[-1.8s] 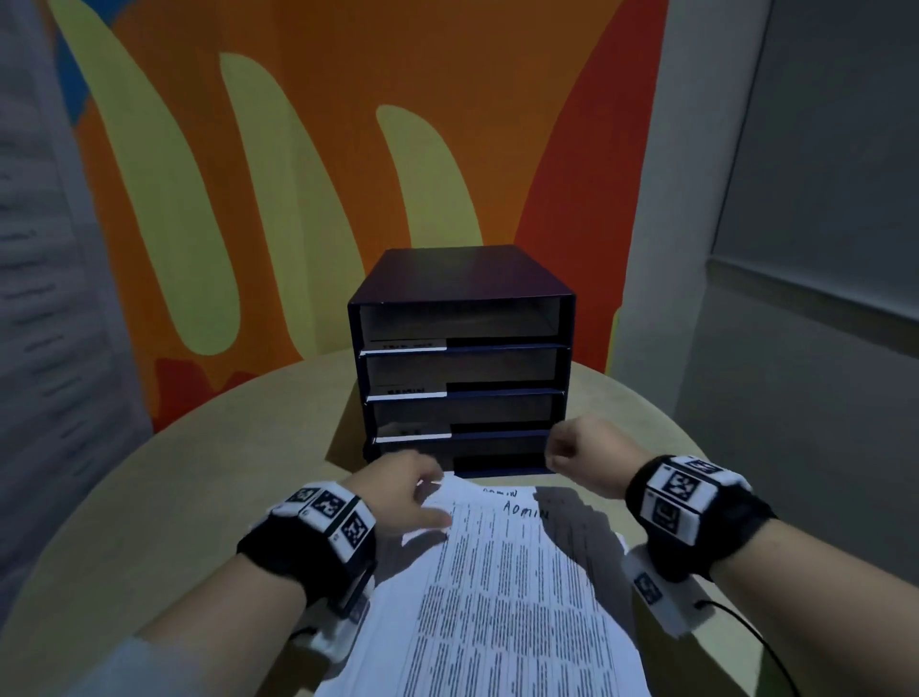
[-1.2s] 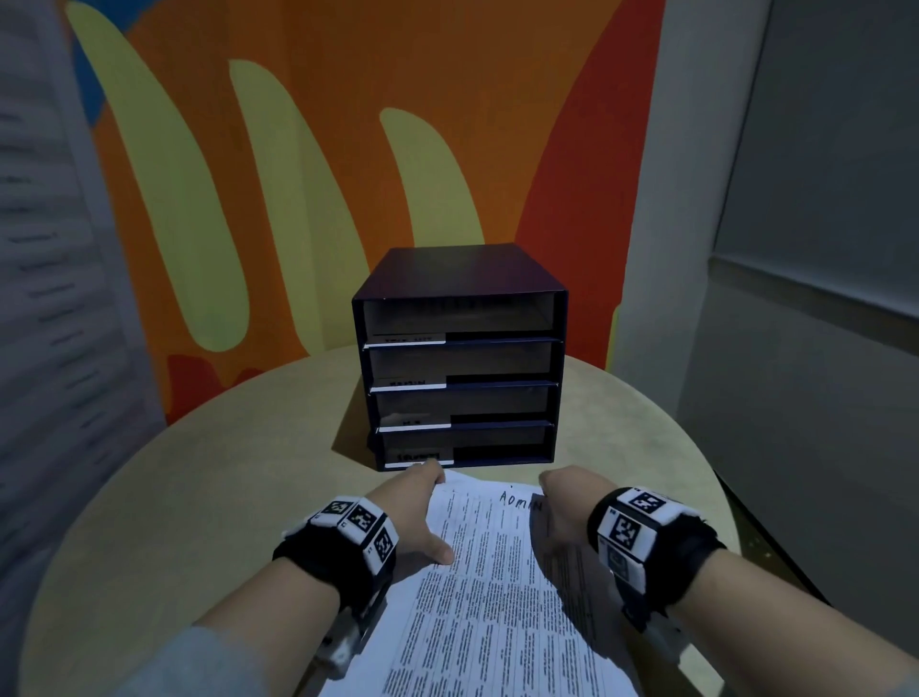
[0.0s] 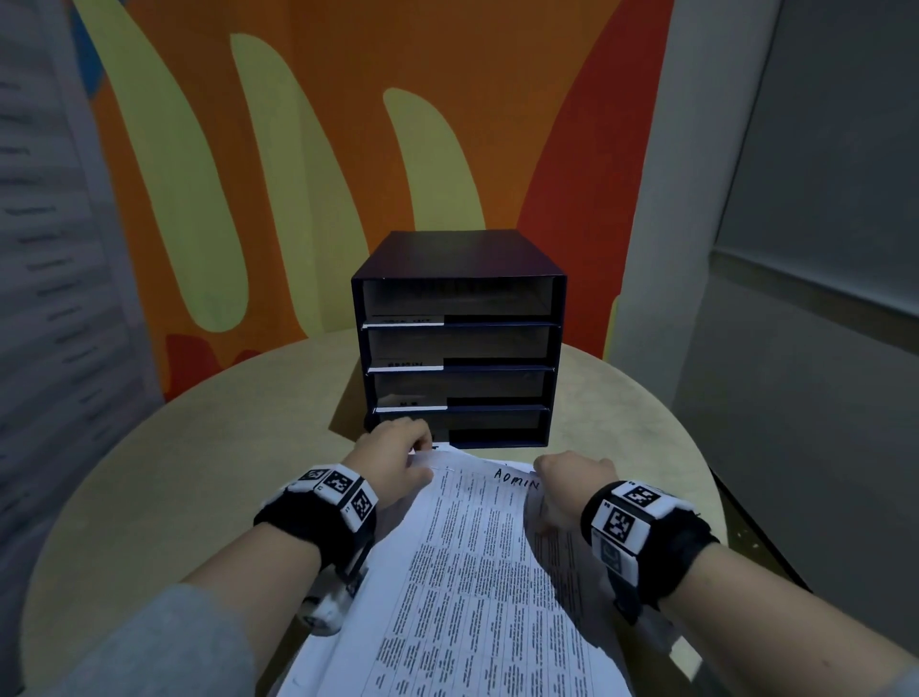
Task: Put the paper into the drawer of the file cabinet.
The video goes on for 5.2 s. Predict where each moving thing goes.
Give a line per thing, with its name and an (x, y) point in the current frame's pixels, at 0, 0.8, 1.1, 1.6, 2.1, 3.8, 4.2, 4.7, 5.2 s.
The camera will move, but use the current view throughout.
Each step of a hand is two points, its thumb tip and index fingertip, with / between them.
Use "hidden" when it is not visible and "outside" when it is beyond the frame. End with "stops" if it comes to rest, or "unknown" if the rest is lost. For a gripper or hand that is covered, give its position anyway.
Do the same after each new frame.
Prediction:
printed paper marked ADMIN: (481, 578) (486, 512) (474, 514) (471, 469) (473, 405) hidden hidden hidden hidden
left hand: (432, 468)/(427, 455) (404, 376)/(396, 357) (398, 449)/(415, 451) (393, 443)/(375, 405) (452, 516)/(455, 388) (417, 359)/(413, 367) (418, 358)/(412, 372) (428, 357)/(421, 373) (429, 380)/(426, 367)
right hand: (544, 509)/(545, 486) (552, 424)/(544, 400) (544, 485)/(536, 454) (543, 443)/(543, 432) (532, 386)/(534, 383) (481, 353)/(486, 364) (492, 347)/(497, 370) (496, 356)/(499, 371) (498, 383)/(502, 369)

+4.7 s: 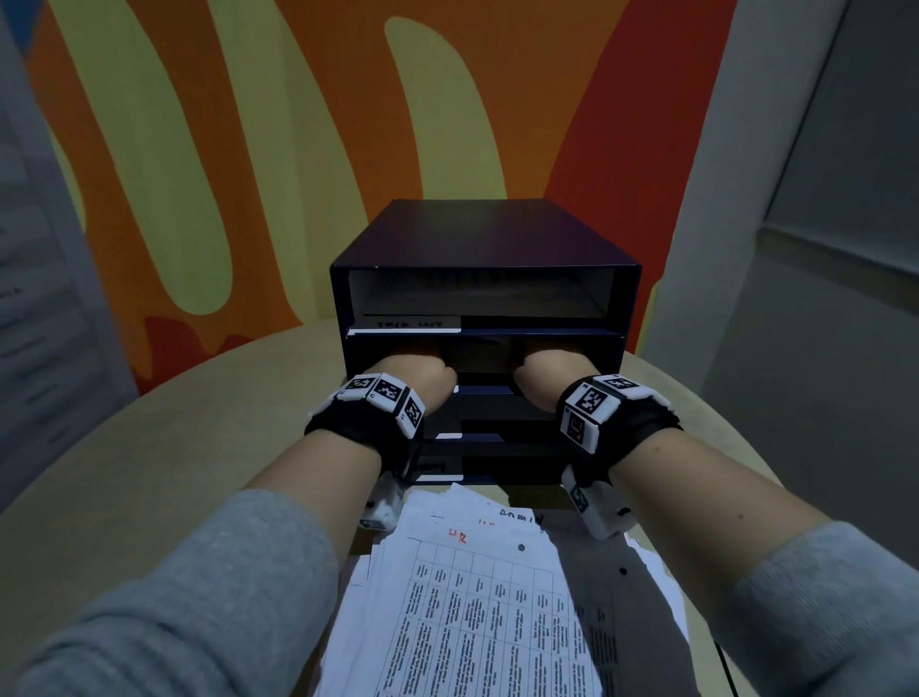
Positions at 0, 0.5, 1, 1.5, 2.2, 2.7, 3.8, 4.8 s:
printed paper marked HR in red: (495, 629) (495, 629) (495, 629) (481, 644) (480, 619) (488, 641) (488, 555) (484, 461)
left hand: (437, 367)/(428, 392) (438, 407)/(435, 385) (461, 624)/(450, 486) (446, 584)/(432, 540) (383, 523)/(383, 513) (380, 641)/(404, 523) (384, 568)/(384, 439) (494, 583)/(455, 449)
right hand: (526, 366)/(529, 384) (533, 413)/(537, 389) (562, 604)/(573, 561) (555, 617)/(573, 548) (599, 545)/(604, 517) (601, 557)/(595, 554) (586, 543)/(609, 541) (574, 463)/(595, 462)

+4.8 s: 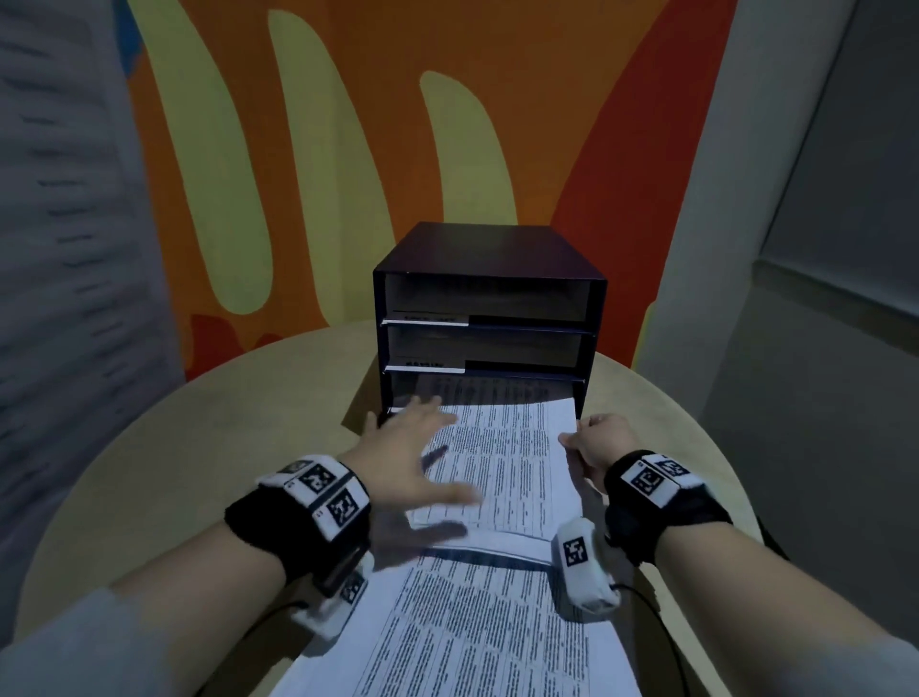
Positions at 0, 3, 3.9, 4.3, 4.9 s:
printed paper marked HR in red: (481, 625) (481, 625) (481, 625) (481, 625) (492, 591)
left hand: (482, 496)/(460, 415) (462, 422)/(447, 417) (459, 516)/(459, 446) (455, 557)/(460, 457) (443, 466)/(449, 471)
right hand: (556, 440)/(572, 437) (499, 423)/(515, 414) (551, 485)/(561, 480) (543, 550)/(559, 497) (538, 544)/(552, 492)

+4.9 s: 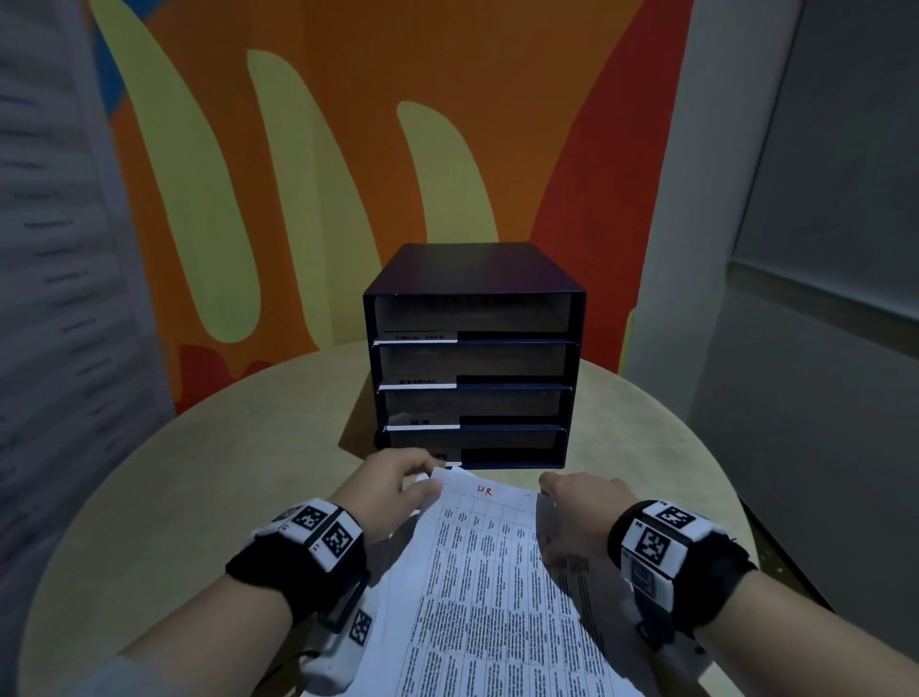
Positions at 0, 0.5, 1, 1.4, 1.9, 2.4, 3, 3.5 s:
printed paper marked HR in red: (495, 601) (467, 550) (488, 520) (481, 553) (481, 520) (478, 451) (477, 414) hidden
left hand: (441, 480)/(446, 484) (388, 418)/(395, 430) (407, 476)/(405, 448) (395, 518)/(398, 475) (390, 497)/(403, 479) (493, 557)/(482, 447) (445, 450)/(460, 439) (439, 432)/(453, 425)
right hand: (537, 550)/(547, 498) (557, 450)/(555, 457) (560, 462)/(542, 448) (560, 526)/(549, 502) (556, 483)/(566, 489) (540, 450)/(538, 447) (481, 437)/(488, 440) (526, 418)/(504, 417)

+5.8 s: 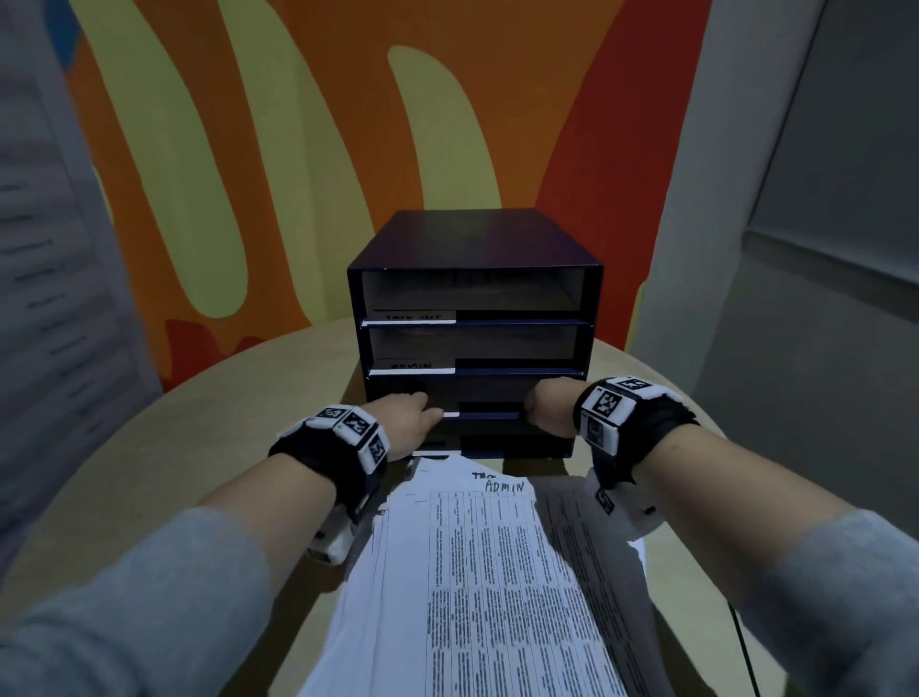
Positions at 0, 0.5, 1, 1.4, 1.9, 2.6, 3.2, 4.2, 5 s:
printed paper marked ADMIN: (503, 601) (503, 601) (503, 601) (503, 601) (500, 591) (536, 535) (515, 516) (482, 489) (470, 386)
left hand: (442, 409)/(424, 407) (445, 567)/(432, 493) (441, 579)/(428, 478) (438, 535)/(428, 482) (420, 466)/(418, 476) (452, 577)/(452, 495) (419, 447)/(402, 471) (393, 453)/(385, 447) (425, 458)/(468, 386)
right hand: (534, 411)/(539, 412) (543, 557)/(558, 510) (560, 516)/(549, 464) (564, 511)/(555, 467) (556, 497)/(579, 445) (611, 439)/(606, 414) (591, 425)/(586, 398) (571, 481)/(553, 463) (526, 385)/(551, 385)

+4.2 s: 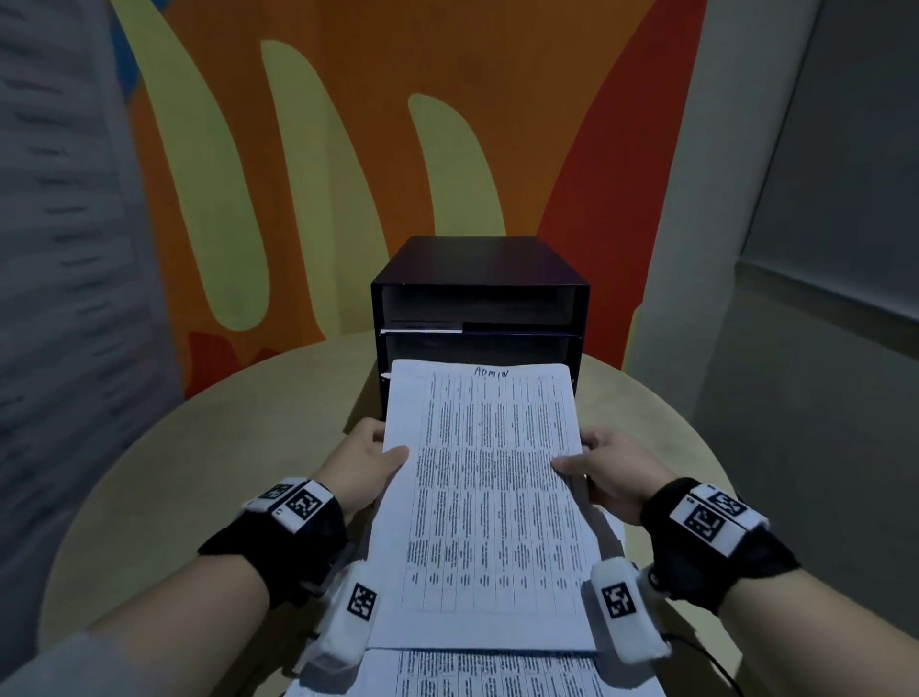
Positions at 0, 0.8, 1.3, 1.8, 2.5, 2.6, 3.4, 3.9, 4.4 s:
printed paper marked ADMIN: (482, 486) (473, 391) (475, 365) hidden hidden hidden hidden hidden hidden
printed paper marked SECURITY: (481, 675) (481, 675) (481, 675) (481, 675) (481, 675) (481, 675) (481, 675) (481, 675) (477, 589)
left hand: (405, 443)/(398, 439) (432, 447)/(471, 387) (454, 391)/(472, 360) (447, 360)/(452, 363) (451, 361)/(434, 387) (453, 362)/(435, 388) (447, 428)/(440, 416) (441, 577)/(432, 503) (414, 473)/(405, 481)
right hand: (560, 470)/(544, 455) (522, 388)/(545, 389) (513, 393)/(491, 384) (528, 373)/(509, 368) (510, 368)/(512, 380) (510, 368)/(512, 381) (522, 426)/(515, 412) (518, 572)/(519, 498) (545, 487)/(552, 482)

